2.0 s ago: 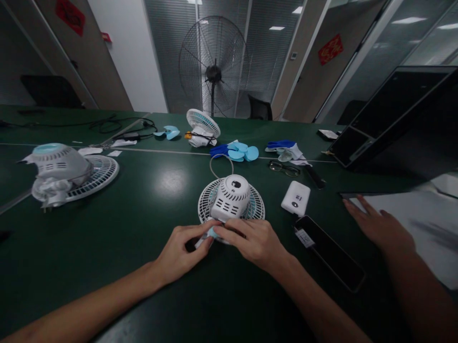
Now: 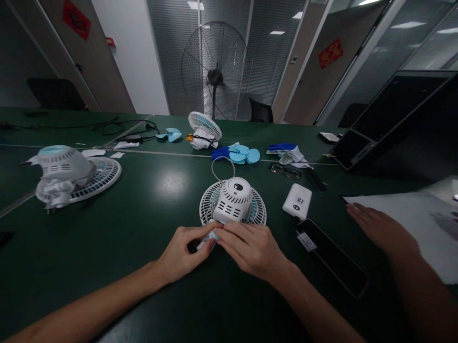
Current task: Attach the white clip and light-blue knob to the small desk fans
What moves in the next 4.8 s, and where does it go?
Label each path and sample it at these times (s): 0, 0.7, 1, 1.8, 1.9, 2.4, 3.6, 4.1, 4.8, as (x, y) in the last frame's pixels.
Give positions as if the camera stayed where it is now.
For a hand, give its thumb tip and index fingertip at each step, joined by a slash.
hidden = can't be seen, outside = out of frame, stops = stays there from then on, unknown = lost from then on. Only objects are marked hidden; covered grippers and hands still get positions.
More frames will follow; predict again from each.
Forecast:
right hand: (223, 242)/(216, 234) (233, 237)/(219, 231) (220, 234)/(228, 242) (220, 234)/(223, 237) (224, 240)/(214, 232) (221, 239)/(217, 232) (221, 235)/(222, 236) stops

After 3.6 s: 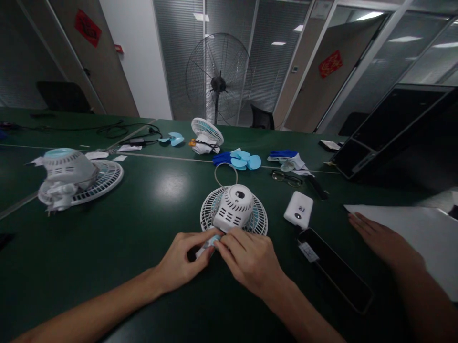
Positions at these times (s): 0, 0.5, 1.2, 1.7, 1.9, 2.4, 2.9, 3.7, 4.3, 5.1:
white desk fan with dark hole in motor housing: (234, 210) (234, 210) (234, 210) (234, 210) (234, 210) (234, 210) (234, 210) (234, 210) (234, 209) (167, 159)
light-blue knob: (214, 240) (214, 242) (214, 240) (214, 240) (214, 241) (213, 239) (213, 241) (215, 239) (212, 237) (152, 166)
white plastic clip bracket: (202, 251) (202, 252) (202, 250) (201, 250) (201, 250) (201, 250) (201, 252) (203, 250) (205, 250) (151, 174)
left hand: (212, 249)/(223, 230) (213, 249)/(224, 231) (212, 248)/(221, 229) (212, 248)/(221, 230) (212, 249)/(222, 233) (212, 248)/(222, 230) (211, 249)/(222, 231) (212, 249)/(222, 230) (215, 247)/(221, 232) (142, 175)/(132, 163)
right hand: (222, 245)/(223, 245) (220, 245)/(224, 247) (220, 242)/(225, 248) (219, 243)/(226, 250) (227, 248)/(217, 244) (221, 244)/(222, 243) (220, 242)/(225, 250) (223, 244)/(222, 241) (222, 242)/(226, 248) (229, 235)/(226, 241)

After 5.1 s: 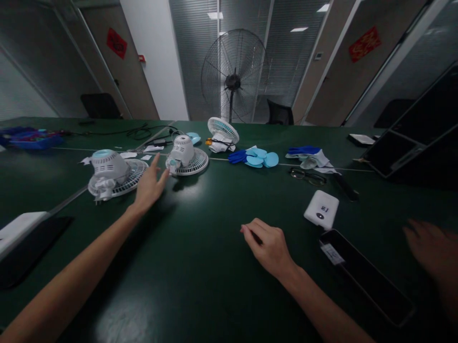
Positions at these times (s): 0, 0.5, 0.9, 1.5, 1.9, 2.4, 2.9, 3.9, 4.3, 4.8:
white desk fan with light-blue motor cap: (116, 172) (116, 173) (115, 173) (135, 194) (192, 216) (265, 202) stops
white plastic clip bracket: hidden hidden hidden hidden (163, 257) (245, 250) (245, 250) (241, 243) (233, 223) (235, 227)
small white screw knob: hidden hidden hidden hidden hidden (183, 186) (193, 181) (287, 210) (272, 220) (269, 220)
left hand: (166, 171)/(157, 161) (107, 188)/(106, 177) (113, 184)/(102, 178) (128, 209)/(120, 209) (174, 243)/(172, 248) (240, 222)/(249, 216) (195, 190)/(197, 187) (240, 248)/(245, 242) (231, 224)/(230, 211) (234, 221)/(237, 209)
right hand: (246, 228)/(243, 234) (242, 230)/(240, 237) (242, 230)/(241, 238) (240, 231)/(238, 237) (249, 225)/(243, 222) (279, 216)/(274, 205) (280, 217)/(271, 210) (279, 215)/(277, 206) (261, 224)/(263, 218) (259, 225)/(258, 216)

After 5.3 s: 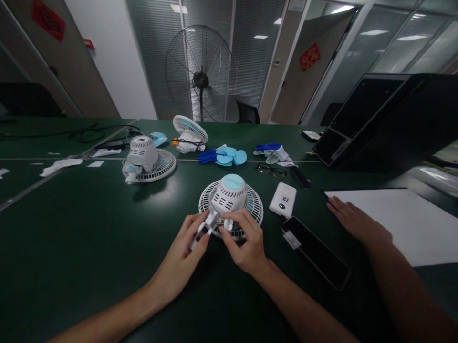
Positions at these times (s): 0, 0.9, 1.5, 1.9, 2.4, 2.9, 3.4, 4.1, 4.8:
white desk fan with light-blue motor cap: (230, 201) (230, 200) (230, 200) (230, 200) (231, 201) (212, 196) stops
white plastic clip bracket: (200, 232) (199, 222) (208, 226) (212, 233) (219, 231) (208, 231) (203, 229) stops
small white screw knob: (228, 224) (219, 225) (218, 226) (223, 231) (225, 234) (216, 225) (211, 223) stops
left hand: (208, 233)/(213, 212) (204, 227)/(205, 208) (206, 231)/(213, 217) (214, 242)/(217, 221) (217, 240)/(227, 223) (206, 235)/(213, 219) (204, 233)/(211, 218) stops
right hand: (226, 228)/(223, 219) (220, 228)/(215, 218) (219, 231)/(215, 213) (230, 224)/(221, 216) (234, 239)/(223, 232) (218, 230)/(216, 229) (219, 227)/(213, 221) (211, 225)/(212, 232) (210, 230)/(212, 228)

